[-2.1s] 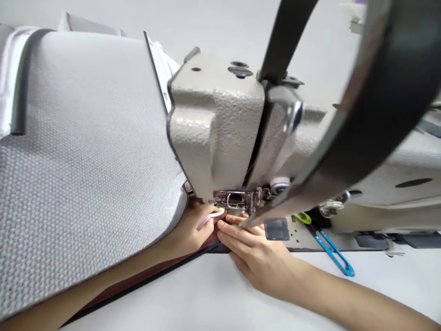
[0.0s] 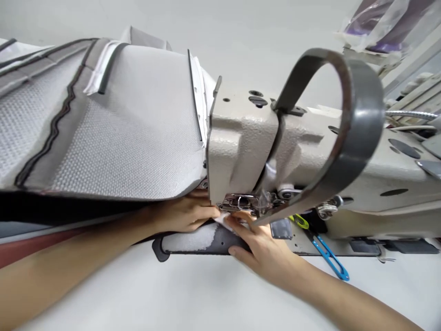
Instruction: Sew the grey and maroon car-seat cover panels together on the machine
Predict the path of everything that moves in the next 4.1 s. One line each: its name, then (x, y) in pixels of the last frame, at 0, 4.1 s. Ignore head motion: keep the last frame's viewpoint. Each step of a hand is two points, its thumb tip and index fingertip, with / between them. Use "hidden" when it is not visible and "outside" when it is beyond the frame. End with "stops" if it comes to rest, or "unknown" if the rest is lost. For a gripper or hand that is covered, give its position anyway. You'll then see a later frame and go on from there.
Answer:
left hand: (215, 212)/(219, 218) (50, 292)/(55, 290)

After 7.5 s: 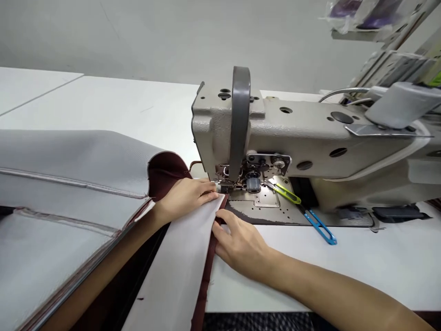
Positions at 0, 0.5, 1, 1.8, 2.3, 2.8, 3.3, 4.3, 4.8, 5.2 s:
grey and maroon seat cover: (72, 211) (93, 199) (85, 205) (69, 218) (82, 221) (120, 196) (126, 192) (48, 242) (48, 242) (82, 209)
long grey panel with black edge: (176, 267) (179, 264) (184, 270) (183, 291) (164, 310) (180, 283) (186, 276) (174, 327) (174, 327) (187, 280)
black elastic strap: hidden hidden hidden hidden hidden hidden hidden (216, 262) (237, 262) (205, 199)
left hand: (217, 194)/(211, 198) (218, 191)/(216, 194) (219, 185)/(219, 187) (227, 204)/(222, 196) (213, 228)/(219, 230) (218, 212)/(224, 206) (221, 211)/(227, 200) (227, 211)/(231, 216) (253, 248)/(261, 243) (214, 195)/(215, 196)
right hand: (219, 237)/(212, 226) (222, 226)/(218, 228) (230, 214)/(224, 226) (215, 257)/(216, 247) (203, 329)/(194, 310) (241, 255)/(226, 252) (317, 201)/(308, 201) (231, 318)/(221, 320) (259, 240)/(259, 255) (233, 225)/(215, 218)

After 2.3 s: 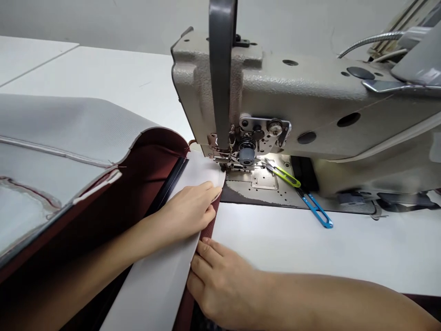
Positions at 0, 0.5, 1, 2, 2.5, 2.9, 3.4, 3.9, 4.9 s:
grey and maroon seat cover: (69, 184) (109, 163) (115, 161) (19, 193) (19, 193) (71, 174) (73, 169) (43, 169) (23, 198)
long grey panel with black edge: (158, 271) (173, 250) (179, 244) (160, 284) (160, 284) (180, 249) (181, 248) (178, 243) (154, 289)
black elastic strap: hidden hidden hidden (207, 234) (228, 236) (200, 177) (220, 176) (218, 167) (205, 157)
left hand: (206, 204)/(212, 207) (213, 190)/(220, 185) (216, 189)/(223, 180) (219, 186)/(223, 192) (240, 221)/(251, 218) (206, 171)/(209, 173) (214, 173)/(215, 178) (210, 170)/(221, 167) (196, 223)/(208, 211)
right hand: (191, 289)/(185, 273) (231, 229)/(217, 226) (316, 185)/(307, 185) (216, 282)/(206, 282) (248, 215)/(248, 229) (228, 203)/(210, 196) (228, 202)/(210, 200) (233, 193)/(215, 191) (194, 281)/(190, 269)

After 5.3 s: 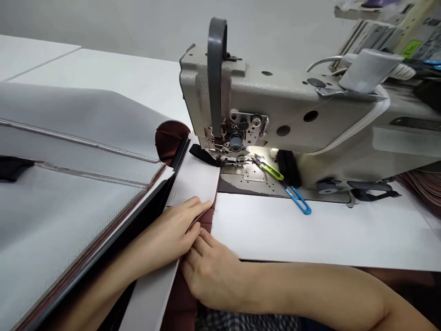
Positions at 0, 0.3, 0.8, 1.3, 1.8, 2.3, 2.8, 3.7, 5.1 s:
grey and maroon seat cover: (76, 175) (98, 159) (106, 139) (98, 140) (97, 149) (91, 136) (62, 156) (109, 140) (1, 158)
long grey panel with black edge: (169, 253) (179, 225) (178, 217) (173, 207) (193, 176) (192, 161) (194, 160) (198, 162) (194, 170)
left hand: (197, 219)/(215, 208) (203, 205)/(213, 201) (208, 182)/(217, 181) unknown
right hand: (184, 271)/(181, 258) (193, 244)/(190, 237) (198, 216)/(197, 212) (209, 188)/(209, 190) (196, 258)/(184, 243) (200, 232)/(192, 223) (202, 228)/(197, 225) (207, 207)/(200, 201) (221, 251)/(223, 254)

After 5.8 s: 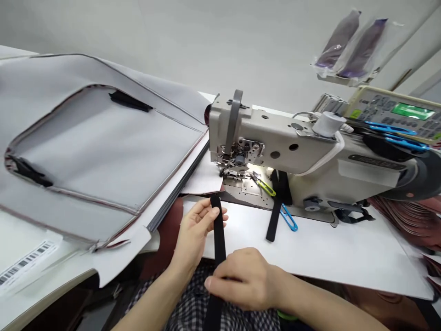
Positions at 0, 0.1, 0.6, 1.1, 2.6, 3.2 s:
grey and maroon seat cover: (96, 152) (96, 152) (96, 152) (135, 144) (151, 129) (145, 126)
long grey panel with black edge: (200, 179) (200, 179) (200, 179) (206, 167) (201, 172) (203, 160)
black elastic strap: (219, 244) (218, 228) (214, 220) (213, 186) (218, 174) (207, 167)
left hand: (221, 206)/(218, 201) (221, 212)/(221, 208) (215, 215)/(223, 214) (210, 182)/(211, 189) (215, 173)/(217, 177) (212, 181)/(215, 185)
right hand: (215, 290)/(205, 291) (221, 252)/(216, 252) (230, 215)/(226, 223) (218, 191)/(215, 193) (220, 200)/(212, 194) (220, 185)/(216, 184)

